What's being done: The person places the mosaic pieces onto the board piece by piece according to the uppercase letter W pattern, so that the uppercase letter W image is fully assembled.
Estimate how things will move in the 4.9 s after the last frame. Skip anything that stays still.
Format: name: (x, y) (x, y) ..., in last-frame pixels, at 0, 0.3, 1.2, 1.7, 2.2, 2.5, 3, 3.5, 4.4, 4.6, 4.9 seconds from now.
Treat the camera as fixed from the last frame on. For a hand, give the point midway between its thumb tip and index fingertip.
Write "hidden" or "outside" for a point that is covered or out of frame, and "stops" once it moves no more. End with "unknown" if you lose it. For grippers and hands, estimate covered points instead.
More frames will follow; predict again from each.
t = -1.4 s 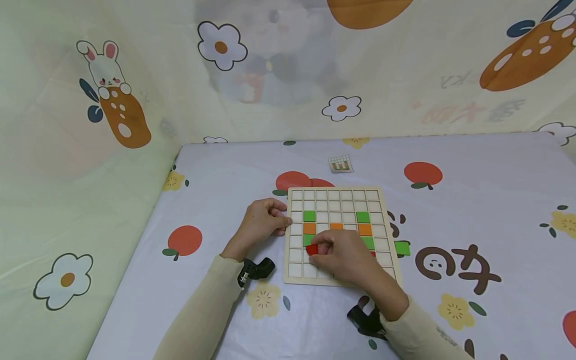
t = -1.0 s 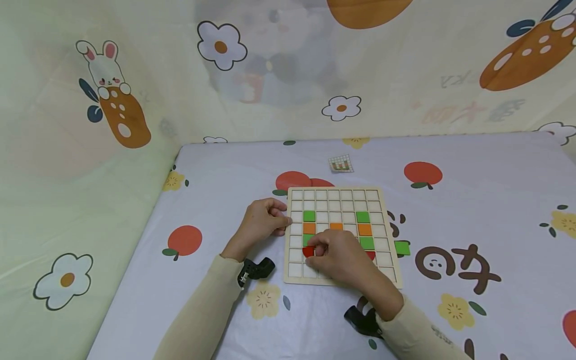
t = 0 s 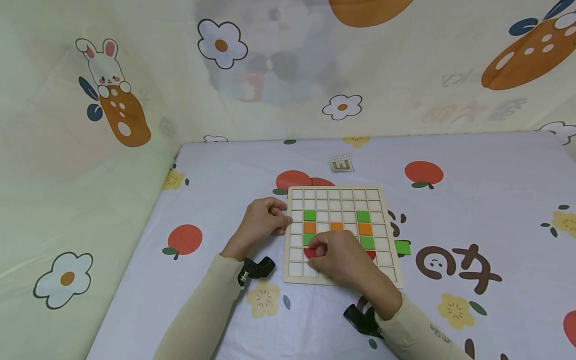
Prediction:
right hand: (316, 255) (317, 255) (318, 250) (335, 243) (387, 239) (411, 240) (414, 245) (414, 249) (412, 247) (412, 246) (413, 243)

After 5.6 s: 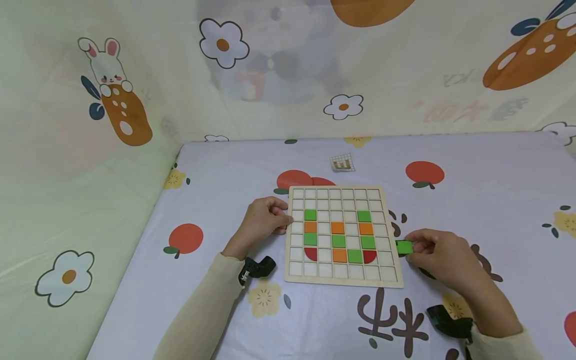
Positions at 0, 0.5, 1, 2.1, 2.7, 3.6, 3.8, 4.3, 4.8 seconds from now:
green square mosaic piece: (405, 247) (392, 243) (368, 241) (337, 245) (328, 249) (324, 252) (324, 252) (325, 253) hidden
right hand: (412, 247) (398, 244) (375, 243) (345, 247) (337, 250) stops

